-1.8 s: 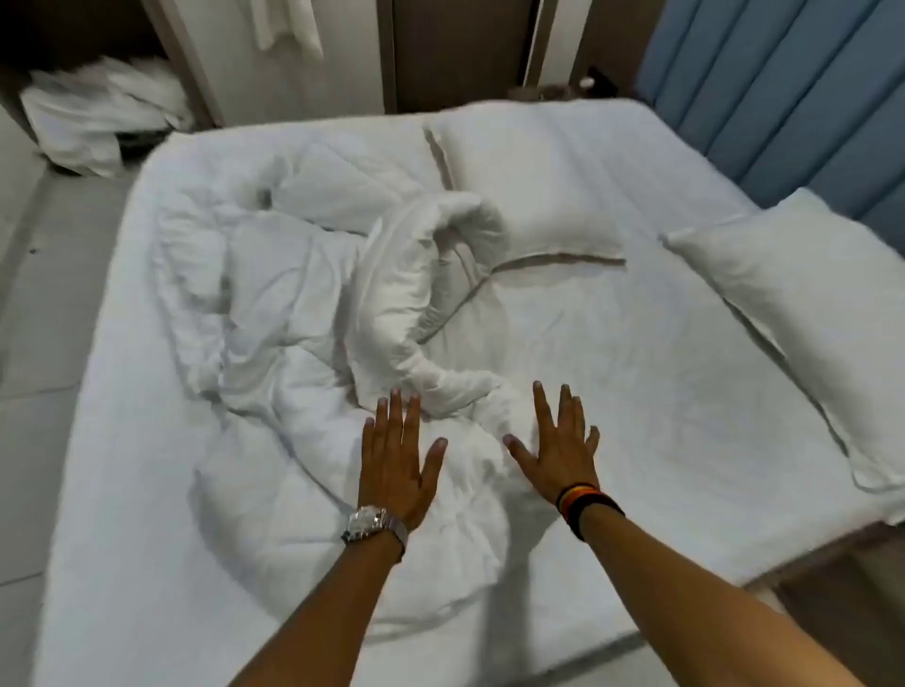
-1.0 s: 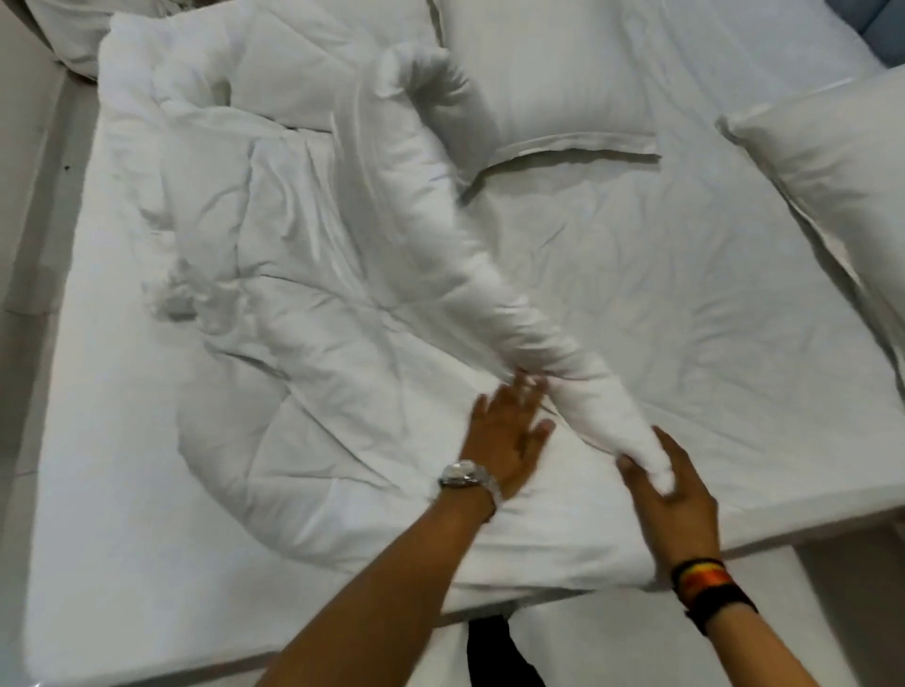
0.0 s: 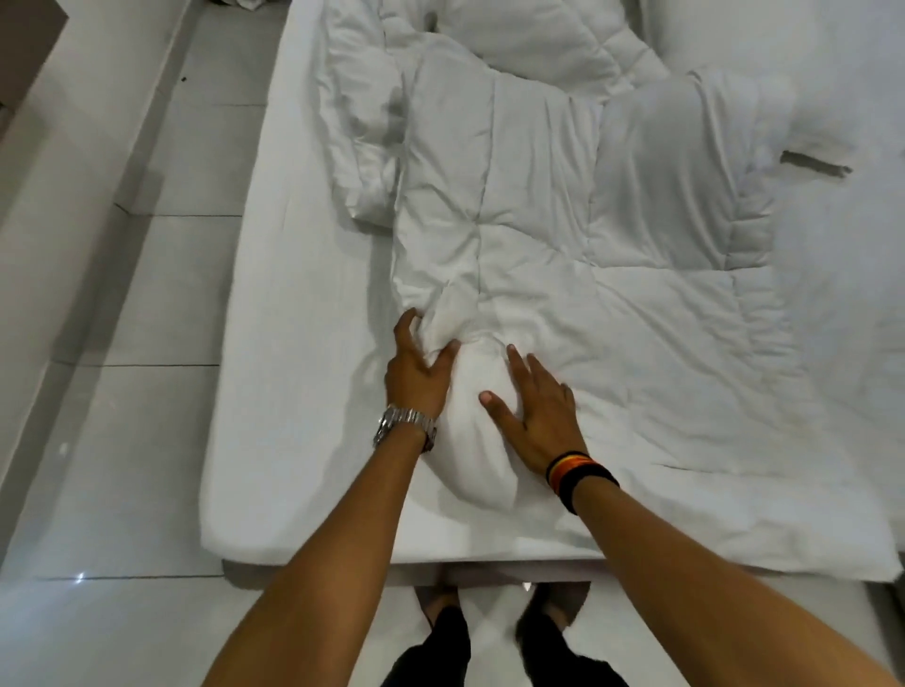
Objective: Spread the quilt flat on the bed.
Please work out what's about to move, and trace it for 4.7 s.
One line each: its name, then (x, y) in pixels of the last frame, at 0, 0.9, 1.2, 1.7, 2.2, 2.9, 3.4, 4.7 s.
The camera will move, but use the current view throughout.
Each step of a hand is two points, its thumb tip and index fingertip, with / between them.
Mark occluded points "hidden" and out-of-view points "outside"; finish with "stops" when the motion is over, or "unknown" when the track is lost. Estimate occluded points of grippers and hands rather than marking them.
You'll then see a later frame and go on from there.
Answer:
white quilt: (580, 269) (512, 332) (483, 333) (446, 320) (469, 263) (453, 196) (467, 148) (430, 47)
left hand: (457, 340)/(415, 307) (330, 408)/(278, 400) (343, 405)/(317, 391) (277, 424)/(260, 421) (380, 268)/(377, 279) (303, 68)/(292, 119) (399, 91)/(390, 98) outside
right hand: (488, 391)/(513, 345) (404, 458)/(442, 414) (385, 428)/(433, 402) (364, 463)/(419, 442) (346, 392)/(399, 388) (340, 121)/(400, 117) (363, 142)/(414, 151) (367, 16)/(412, 46)

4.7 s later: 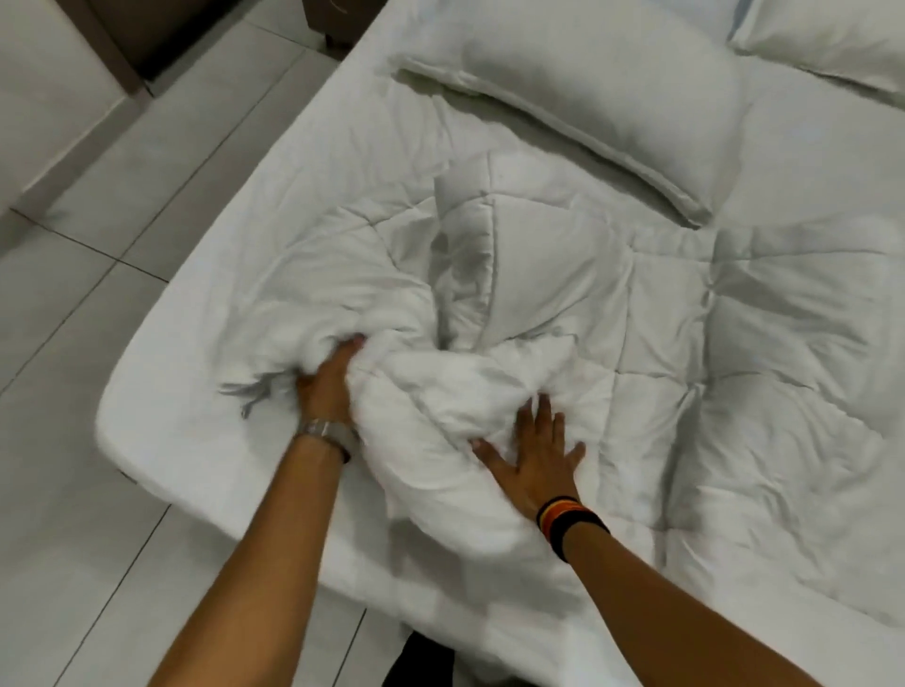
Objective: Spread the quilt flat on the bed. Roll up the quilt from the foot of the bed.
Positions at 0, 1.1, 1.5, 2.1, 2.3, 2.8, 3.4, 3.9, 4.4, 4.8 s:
white quilt: (608, 382) (414, 355) (356, 350) (371, 298) (406, 286) (421, 327) (364, 303) (328, 292) (322, 319) (305, 349)
left hand: (359, 335)/(337, 347) (224, 262)/(204, 243) (55, 301)/(6, 265) (261, 157)/(282, 105) (271, 125)/(292, 114) (190, 243)/(267, 226) (141, 302)/(212, 286) (214, 148)/(257, 130) (241, 189)/(249, 222) (264, 220)/(271, 242)
right hand: (476, 441)/(526, 392) (256, 296)/(342, 284) (207, 312)/(269, 301) (237, 242)/(296, 246) (226, 227)/(282, 235) (142, 400)/(132, 498) (79, 355)/(115, 386) (43, 337)/(34, 369) (109, 350)/(89, 378) (151, 372)/(181, 382)

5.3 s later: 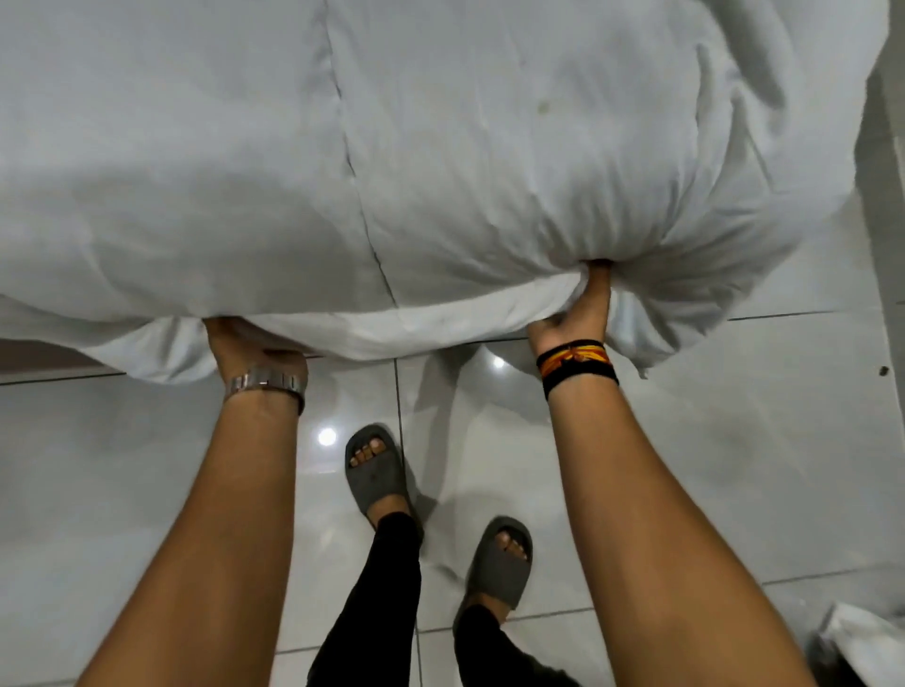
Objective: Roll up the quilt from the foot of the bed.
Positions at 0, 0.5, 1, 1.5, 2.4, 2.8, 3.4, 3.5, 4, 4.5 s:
white quilt: (424, 170) (371, 69) outside outside outside outside outside outside outside outside
left hand: (215, 290)/(241, 262) (118, 493)/(92, 459) unknown
right hand: (581, 248)/(561, 247) (676, 388)/(625, 379) unknown

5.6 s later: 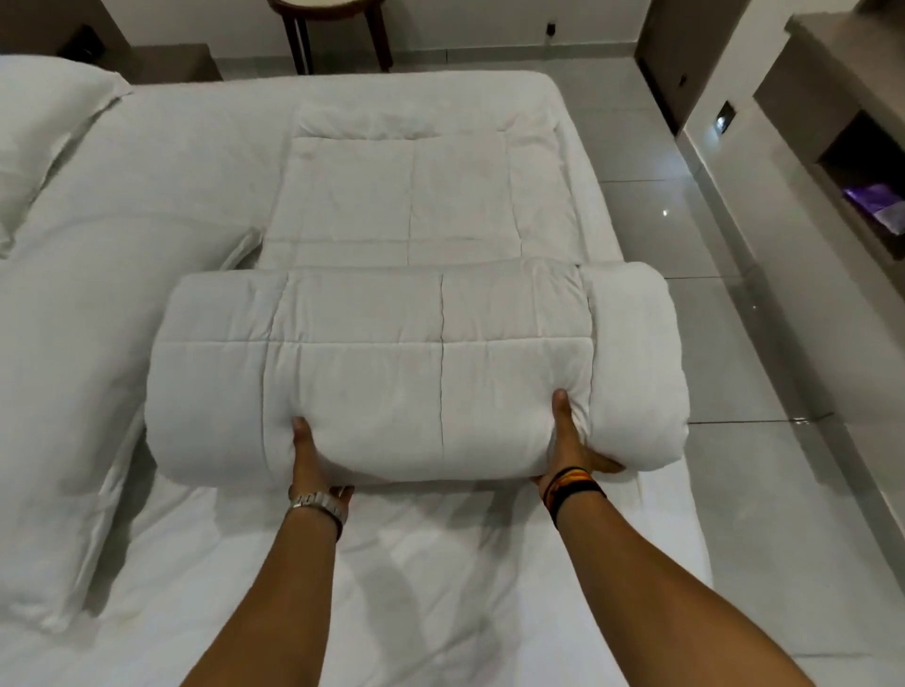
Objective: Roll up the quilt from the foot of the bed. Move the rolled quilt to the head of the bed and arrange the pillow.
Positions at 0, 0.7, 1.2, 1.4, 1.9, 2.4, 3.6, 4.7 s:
white quilt: (424, 333) (445, 529) (411, 649) (414, 487) (421, 349) (438, 354) (425, 481) (449, 536)
left hand: (303, 414)/(319, 439) (292, 627)/(314, 635) outside (175, 580)/(218, 553) (290, 395)/(270, 486) (319, 399)/(278, 458) (327, 453)/(291, 398) (319, 548)/(236, 526)
right hand: (562, 384)/(618, 464) (624, 593)/(693, 661) (776, 685)/(803, 629) (670, 574)/(683, 550) (574, 358)/(629, 445) (549, 371)/(624, 420) (503, 386)/(541, 328) (538, 457)/(560, 371)

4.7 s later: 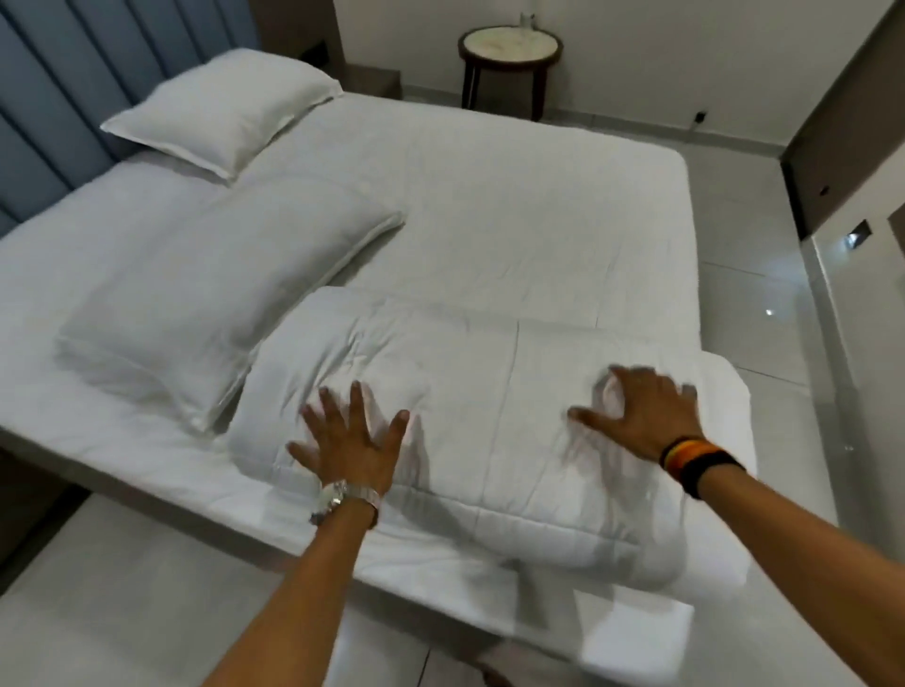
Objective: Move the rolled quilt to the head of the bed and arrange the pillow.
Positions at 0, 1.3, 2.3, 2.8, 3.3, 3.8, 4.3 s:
white quilt: (495, 432) (410, 346) outside outside (27, 232) (20, 228) (20, 228)
white pillow: (226, 290) (226, 290) (226, 290) (226, 290) (226, 290) (226, 290) (258, 307)
left hand: (403, 413)/(351, 385) (328, 342)/(297, 378) outside outside (32, 235)/(36, 216) outside (104, 229)/(125, 267)
right hand: (575, 409)/(611, 367) (461, 287)/(461, 286) (87, 157)/(128, 182) (18, 179)/(77, 201) (50, 193)/(91, 177) (108, 222)/(159, 224) (217, 256)/(278, 302)

